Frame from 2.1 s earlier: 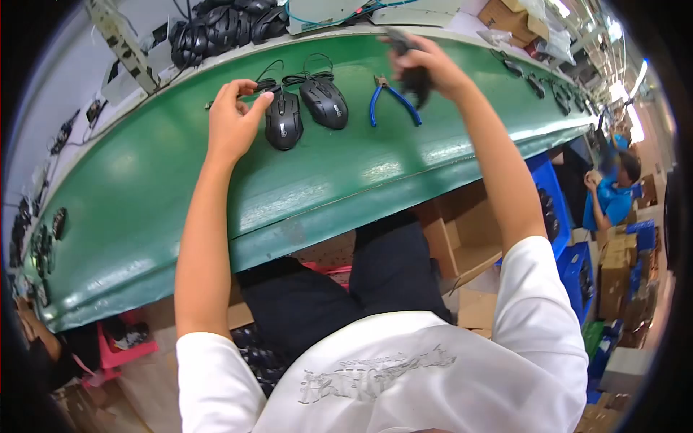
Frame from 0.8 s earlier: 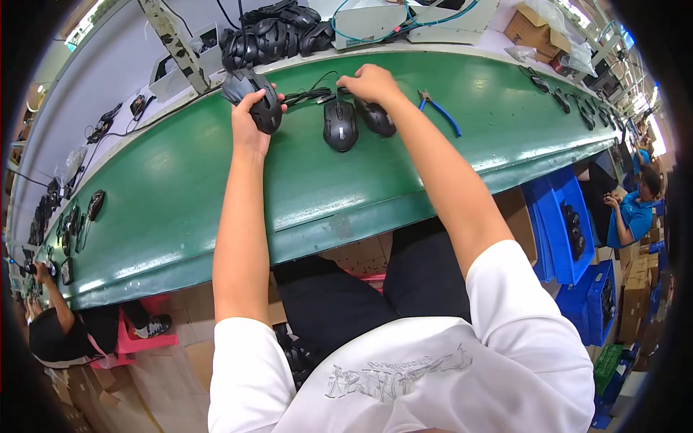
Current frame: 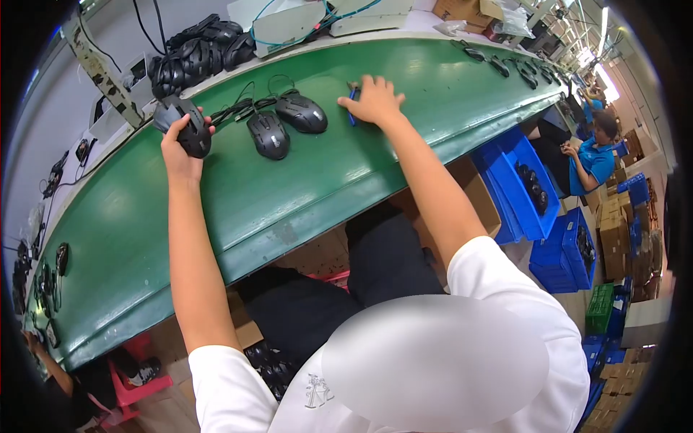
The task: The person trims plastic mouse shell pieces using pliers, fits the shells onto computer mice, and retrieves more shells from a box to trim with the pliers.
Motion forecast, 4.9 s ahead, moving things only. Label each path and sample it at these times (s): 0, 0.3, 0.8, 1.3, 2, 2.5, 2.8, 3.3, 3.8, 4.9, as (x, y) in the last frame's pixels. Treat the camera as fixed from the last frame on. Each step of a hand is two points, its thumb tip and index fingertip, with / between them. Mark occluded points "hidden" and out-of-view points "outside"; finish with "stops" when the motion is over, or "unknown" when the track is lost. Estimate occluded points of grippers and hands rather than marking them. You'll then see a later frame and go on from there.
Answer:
stack of black mouse shells: (185, 126) (182, 129) (179, 129) (181, 128) (194, 128) (196, 124) (210, 112) (209, 110) (212, 108) (217, 105)
blue-handled pliers: (354, 101) (363, 93) (255, 111) (360, 73) (261, 76) (253, 104) (285, 95) stops
black wired mouse: (269, 134) (269, 134) (267, 137) (362, 87) (367, 98) stops
left hand: (185, 116)/(194, 108) (186, 119)/(192, 112) (182, 118)/(189, 112) (186, 117)/(191, 115) (203, 122)/(195, 120) (206, 114)/(195, 110) (222, 113)/(206, 108) (209, 108)/(206, 101) (209, 106)/(207, 93) (217, 117)/(214, 96)
right hand: (342, 92)/(360, 79) (366, 103)/(374, 93) (257, 125)/(279, 98) (355, 87)/(374, 74) (267, 87)/(270, 85) (262, 111)/(265, 94) (235, 124)/(236, 89) (225, 139)/(228, 100) (226, 133)/(229, 95) (222, 135)/(231, 88)

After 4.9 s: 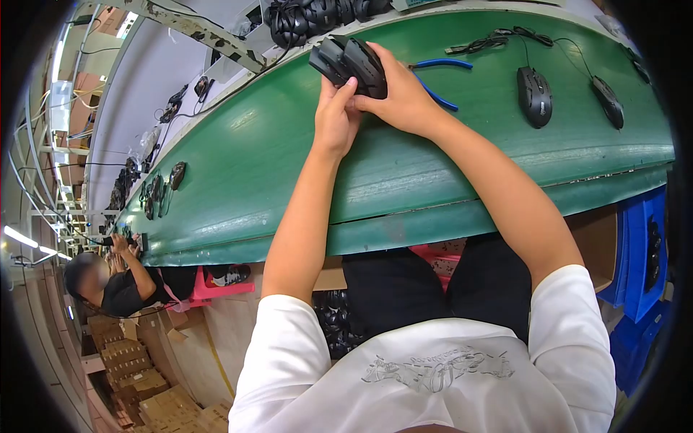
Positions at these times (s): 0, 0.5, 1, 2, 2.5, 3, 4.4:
stack of black mouse shells: (350, 65) (352, 63) (355, 64) (363, 69) (360, 74) (361, 75) (354, 91)
left hand: (349, 80)/(347, 54) (347, 78)/(350, 52) (347, 79)/(353, 59) (348, 84)/(351, 72) (350, 86)/(350, 72) (351, 90)/(351, 74) (370, 112)/(356, 86)
right hand: (355, 101)/(367, 47) (353, 96)/(369, 54) (356, 94)/(369, 57) (357, 99)/(365, 62) (357, 102)/(362, 64) (357, 104)/(359, 67) (357, 127)/(355, 70)

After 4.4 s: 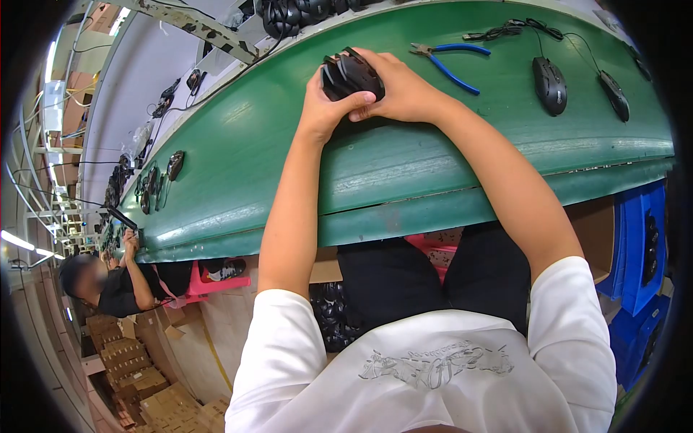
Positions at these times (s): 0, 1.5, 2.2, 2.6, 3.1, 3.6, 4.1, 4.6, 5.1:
stack of black mouse shells: (351, 76) (359, 77) (364, 79) (364, 81) (357, 84) (353, 84) (338, 81) (291, 76) (315, 106)
glossy black wired mouse body: (175, 165) (175, 165) (175, 165) (175, 165) (175, 165) (175, 165) (175, 165) (175, 165) (175, 139)
left hand: (368, 97)/(353, 71) (378, 91)/(356, 55) (390, 95)/(369, 59) (392, 93)/(371, 58) (383, 90)/(368, 59) (379, 88)/(364, 59) (355, 76)/(355, 64) (326, 81)/(293, 72) (189, 138)/(177, 133)
right hand: (354, 114)/(352, 54) (360, 93)/(342, 57) (359, 82)/(346, 65) (366, 76)/(350, 61) (359, 85)/(338, 72) (354, 82)/(337, 61) (352, 96)/(342, 54) (364, 61)/(374, 34) (387, 59)/(380, 38)

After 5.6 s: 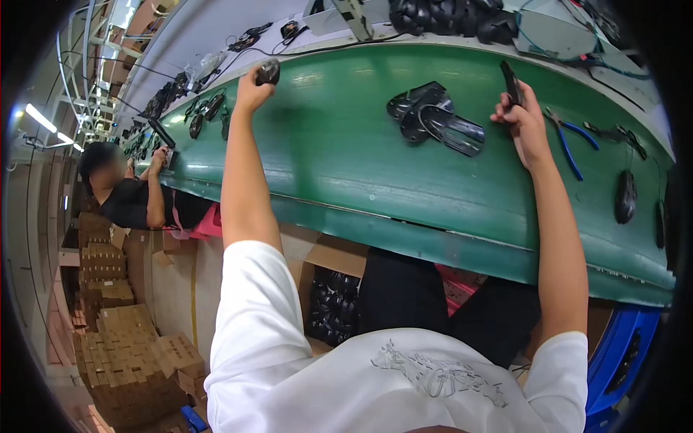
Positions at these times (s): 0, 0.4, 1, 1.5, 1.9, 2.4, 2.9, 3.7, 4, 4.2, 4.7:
black mouse top shell: (510, 87) (506, 74) (508, 70) (488, 82) (486, 82) (480, 82) (478, 87) (470, 93) (473, 92) (480, 107) (477, 108)
glossy black wired mouse body: (267, 73) (437, 61) (498, 97) (496, 99) (493, 97) (483, 95) (482, 98) (470, 103) (473, 103) (482, 116) (482, 118)
left hand: (271, 91)/(269, 72) (403, 68)/(433, 38) (473, 74)/(481, 59) (465, 71)/(472, 54) (463, 71)/(480, 60) (461, 73)/(475, 59) (452, 71)/(484, 79) (444, 71)/(480, 80) (445, 67)/(482, 77) (456, 70)/(490, 87) (477, 90)/(489, 93)
right hand: (509, 115)/(505, 81) (505, 95)/(504, 74) (501, 87)/(507, 67) (482, 97)/(501, 67) (479, 99)/(499, 66) (475, 98)/(491, 69) (471, 101)/(472, 68) (463, 101)/(461, 74) (471, 90)/(470, 69) (494, 83)/(483, 84) (498, 83)/(483, 91)

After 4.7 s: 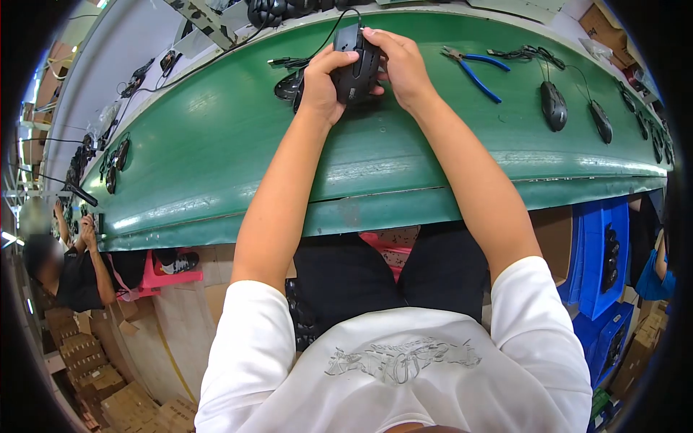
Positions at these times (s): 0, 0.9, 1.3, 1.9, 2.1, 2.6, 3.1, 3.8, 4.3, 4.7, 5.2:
black mouse top shell: (355, 63) (337, 51) (327, 51) (297, 58) (307, 58) (310, 53) (339, 58) (296, 60) (300, 54) (310, 54) (415, 24)
glossy black wired mouse body: (355, 65) (335, 55) (324, 57) (296, 64) (306, 63) (309, 58) (338, 63) (295, 65) (300, 59) (317, 57) (417, 25)
left hand: (349, 45)/(366, 46) (305, 33)/(327, 49) (283, 34)/(314, 48) (265, 40)/(304, 51) (264, 41)/(299, 44) (274, 44)/(300, 37) (307, 40)/(328, 46) (274, 42)/(308, 48) (268, 37)/(302, 36) (302, 36)/(319, 40) (260, 42)/(230, 3)
right hand: (370, 30)/(358, 45) (353, 35)/(341, 39) (337, 48)/(327, 40) (311, 91)/(307, 50) (312, 92)/(311, 50) (314, 84)/(317, 58) (347, 43)/(343, 54) (308, 99)/(308, 58) (310, 88)/(311, 56) (325, 85)/(327, 53) (402, 39)/(426, 25)

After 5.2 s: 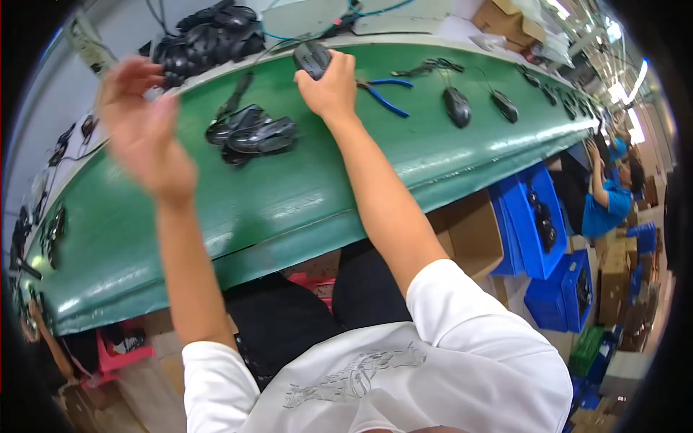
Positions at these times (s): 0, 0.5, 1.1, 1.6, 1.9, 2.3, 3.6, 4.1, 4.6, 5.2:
glossy black wired mouse body: (313, 61) (309, 80) (311, 79) (322, 76) (342, 89) stops
left hand: (171, 98)/(146, 59) (365, 332)/(397, 312) (358, 310)/(370, 294) (321, 355)/(329, 340) unknown
right hand: (300, 76)/(323, 58) (310, 80)/(323, 74) (304, 85)/(321, 71) (316, 82)/(333, 66) (295, 80)/(304, 64) (278, 85)/(279, 74) unknown

